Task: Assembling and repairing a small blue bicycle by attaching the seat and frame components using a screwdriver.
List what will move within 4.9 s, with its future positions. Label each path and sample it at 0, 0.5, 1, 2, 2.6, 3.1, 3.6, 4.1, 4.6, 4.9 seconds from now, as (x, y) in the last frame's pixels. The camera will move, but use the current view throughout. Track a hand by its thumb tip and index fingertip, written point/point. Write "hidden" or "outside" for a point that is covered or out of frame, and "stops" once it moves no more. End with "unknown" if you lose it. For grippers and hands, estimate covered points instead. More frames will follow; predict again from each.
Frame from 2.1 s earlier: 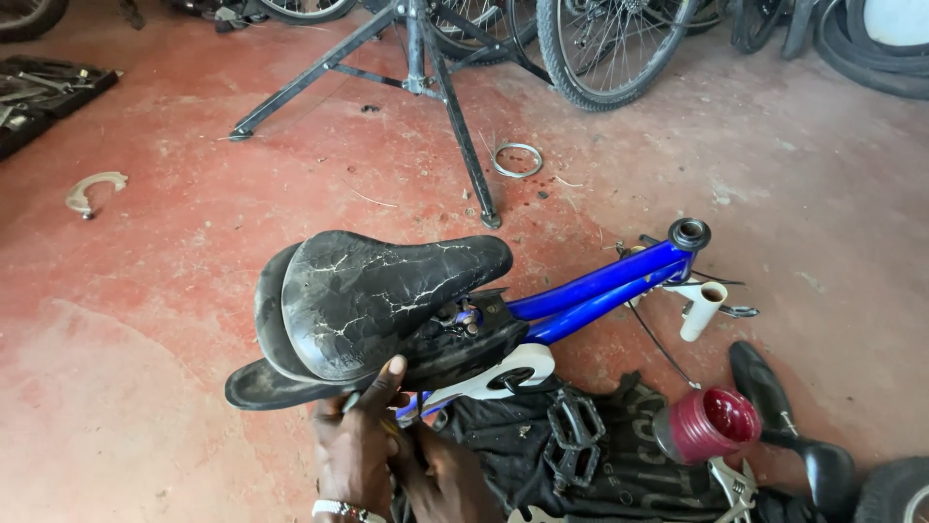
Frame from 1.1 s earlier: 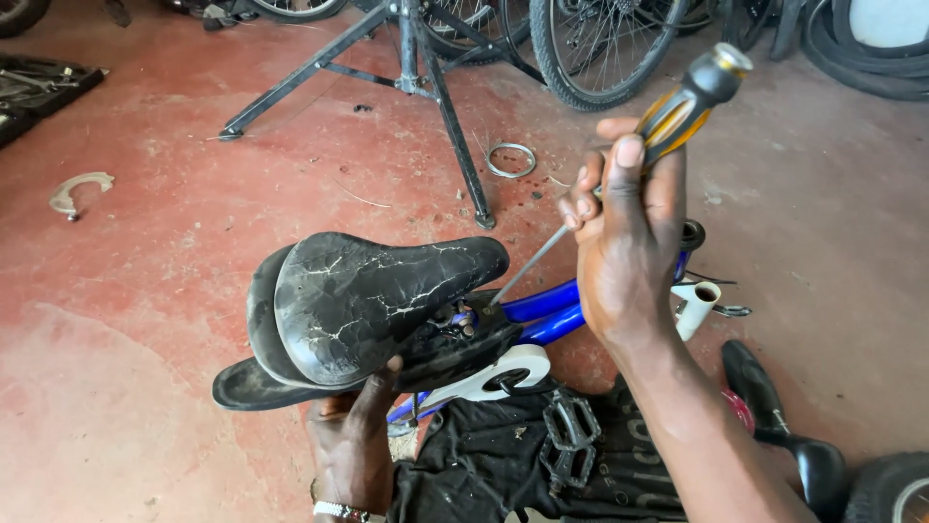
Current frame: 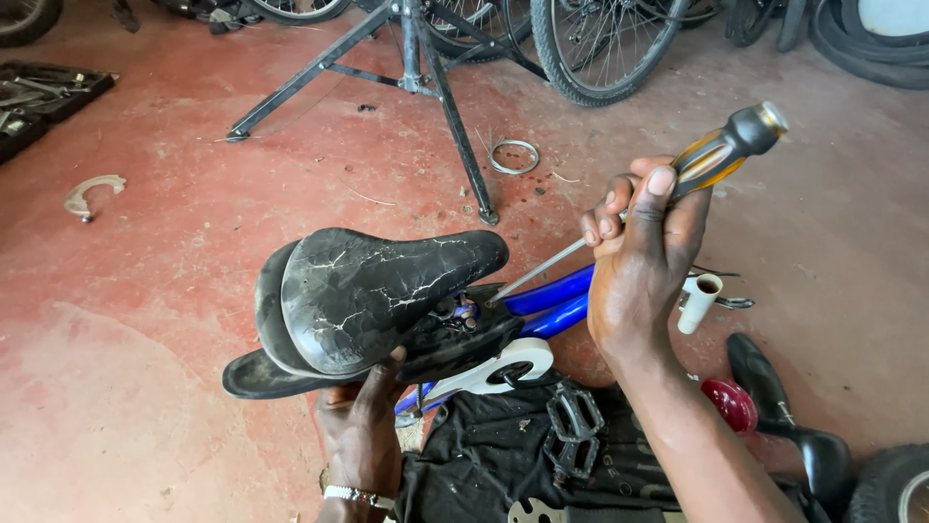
black and yellow screwdriver: (679, 177) (603, 152) (593, 181) (601, 184) (542, 201) (530, 229) stops
left hand: (390, 359)/(385, 349) (387, 357)/(380, 347) (398, 359)/(379, 343) (395, 358)/(375, 345) (384, 364)/(385, 353) (385, 363)/(384, 352) (384, 365)/(382, 351) (412, 357)/(417, 346) (415, 359)/(409, 343) (415, 360)/(405, 341)
right hand: (662, 174)/(644, 169) (570, 160)/(563, 146) (565, 183)/(562, 179) (575, 186)/(572, 186) (504, 226)/(613, 58) (554, 158)/(540, 129) (535, 189)/(533, 110) (510, 175)/(525, 150) (506, 188)/(525, 152) (498, 193)/(519, 125)

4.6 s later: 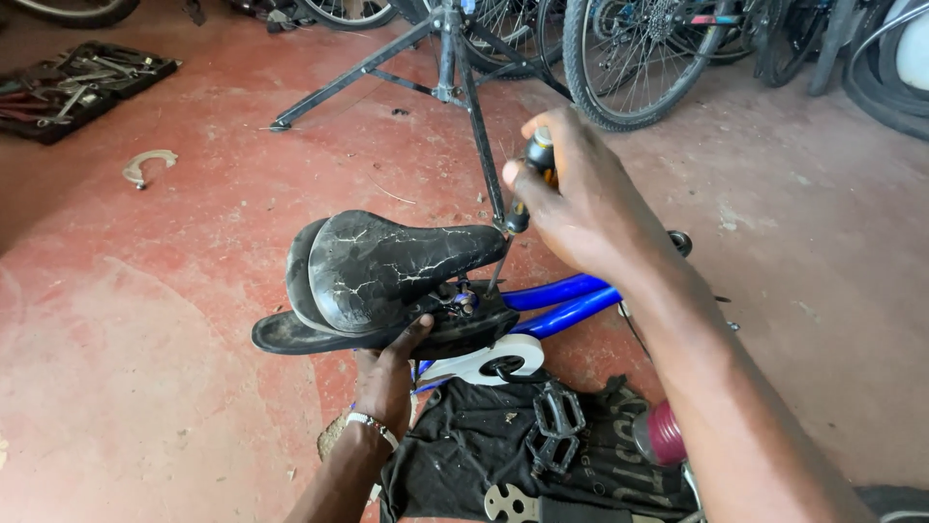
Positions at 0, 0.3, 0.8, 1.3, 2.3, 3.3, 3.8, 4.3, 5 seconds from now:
black and yellow screwdriver: (521, 209) (526, 207) (536, 211) (534, 210) (531, 207) (529, 211) (533, 216) (539, 216) (528, 223)
left hand: (423, 323)/(419, 311) (423, 324)/(415, 309) (350, 328)/(351, 319) (356, 329)/(369, 333) (349, 322)/(357, 319) stops
right hand: (514, 173)/(533, 146) (507, 177)/(530, 122) (528, 175)/(538, 120) (533, 187)/(533, 136) (531, 183)/(530, 124) (528, 178)/(519, 152) (533, 187)/(521, 161) (540, 185)/(529, 140) (505, 189)/(536, 182)

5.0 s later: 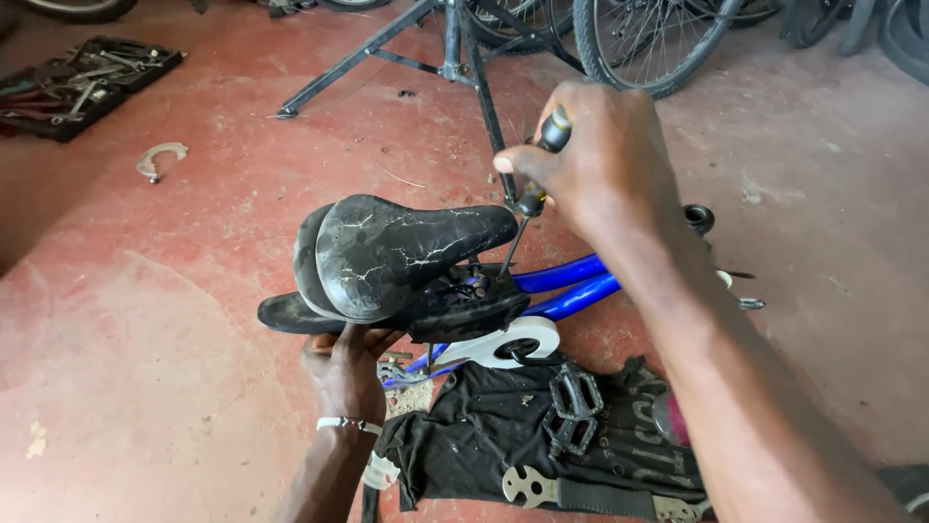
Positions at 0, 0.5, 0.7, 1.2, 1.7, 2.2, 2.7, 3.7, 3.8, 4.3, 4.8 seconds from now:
black and yellow screwdriver: (533, 198) (533, 194) (539, 193) (550, 191) (542, 202) (549, 194) (549, 193) (547, 192) (552, 191) (546, 192) (544, 193)
left hand: (357, 310)/(364, 309) (355, 312)/(363, 312) (354, 313)/(360, 312) (357, 309)/(364, 308) (357, 312)/(366, 310) (395, 315)/(396, 306) (393, 316)/(398, 318) (394, 320)/(396, 310) stops
right hand: (508, 162)/(540, 153) (525, 166)/(523, 140) (520, 132)/(575, 141) (535, 129)/(590, 140) (517, 159)/(572, 163) (535, 156)/(556, 147) (537, 160)/(560, 147) (530, 153)/(580, 141) (535, 163)/(575, 103) (526, 164)/(570, 123) (533, 163)/(563, 102)

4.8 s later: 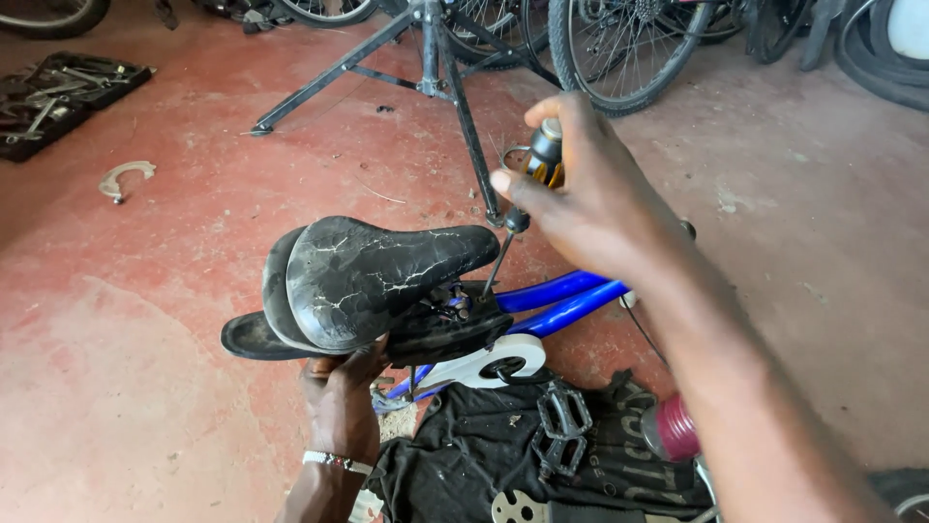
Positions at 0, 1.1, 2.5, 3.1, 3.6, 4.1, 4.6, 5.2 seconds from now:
black and yellow screwdriver: (521, 212) (514, 214) (557, 203) (568, 202) (598, 196) (614, 318) (547, 370) (502, 281)
left hand: (375, 341)/(377, 331) (372, 338)/(372, 335) (366, 341)/(371, 332) (370, 339)/(375, 334) (364, 339)/(369, 330) (353, 362)/(366, 350) (348, 379)/(347, 320) (366, 350)/(372, 332)
right hand: (509, 183)/(536, 123) (510, 191)/(510, 107) (559, 172)/(576, 165) (575, 167)/(584, 164) (614, 158)/(618, 158) (567, 260)/(572, 264) (503, 324)/(496, 313) (491, 302)/(503, 305)

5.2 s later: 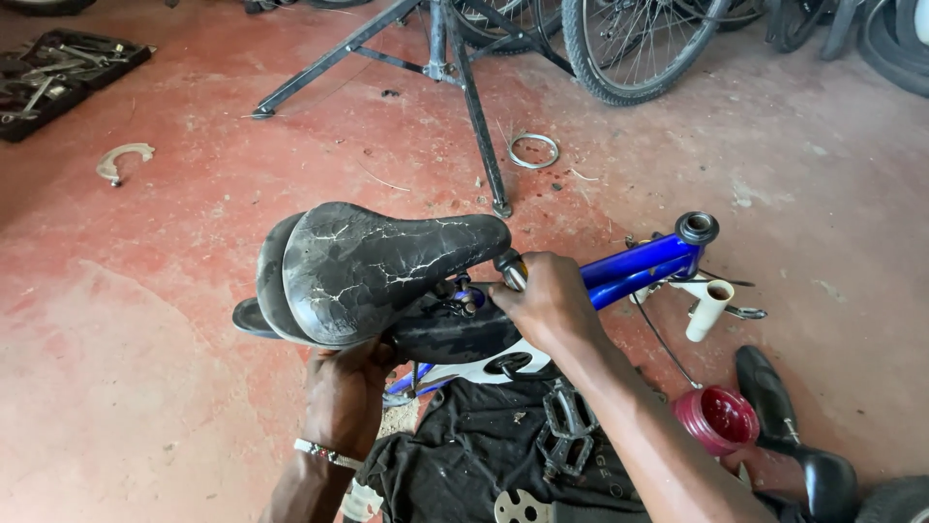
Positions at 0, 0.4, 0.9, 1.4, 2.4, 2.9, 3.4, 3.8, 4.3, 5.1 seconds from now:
black and yellow screwdriver: (512, 270) (528, 265) (549, 273) (550, 270) (560, 270) (536, 281) (545, 275) (551, 276) (548, 381) (514, 426)
left hand: (370, 339)/(377, 320) (383, 333)/(390, 320) (387, 329)/(396, 324) (389, 356)/(410, 347) (280, 349)/(287, 343) (258, 281)/(297, 267) (288, 320)/(316, 321) (290, 330)/(313, 340) (292, 384)/(315, 359) (387, 434)/(394, 411)
right hand: (500, 292)/(513, 295) (509, 283)/(524, 293) (514, 286)/(529, 284) (517, 282)/(522, 277) (527, 281)/(530, 276) (507, 303)/(505, 295) (518, 293)/(515, 288) (512, 286)/(515, 285) (505, 362)/(490, 361) (480, 405)/(463, 394)

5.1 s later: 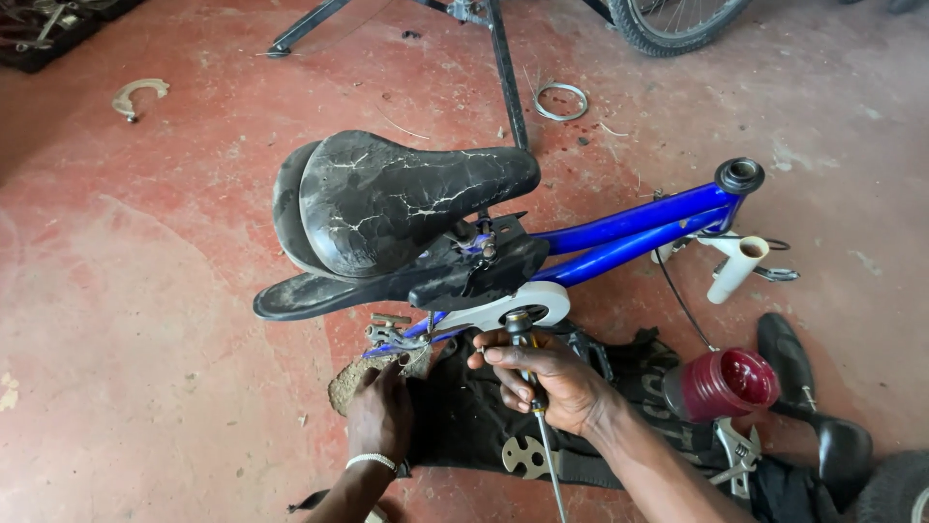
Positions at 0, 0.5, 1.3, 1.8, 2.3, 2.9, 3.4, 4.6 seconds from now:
black and yellow screwdriver: (530, 381) (510, 401) (493, 435) (494, 454) (494, 454) (494, 454) (494, 454) hidden
small blue bicycle frame with saddle: (559, 247) (559, 247) (559, 247) (559, 247) (562, 246) (568, 242) (517, 253) (512, 225)
black plastic mudguard: (411, 283) (411, 283) (411, 283) (411, 283) (411, 283) (411, 275) (398, 235) (384, 227)
left hand: (398, 382)/(406, 360) (403, 383)/(405, 377) (425, 389)/(424, 388) (470, 426)/(461, 446) (421, 358)/(397, 364) (418, 341)/(400, 327) (429, 326)/(404, 334) (454, 272)/(471, 275)
right hand: (497, 355)/(479, 344) (476, 364)/(468, 361) (487, 381)/(480, 393) (494, 405)/(498, 428) (571, 330)/(571, 288) (603, 357)/(611, 341) (539, 358)/(552, 340) (577, 265)/(542, 273)

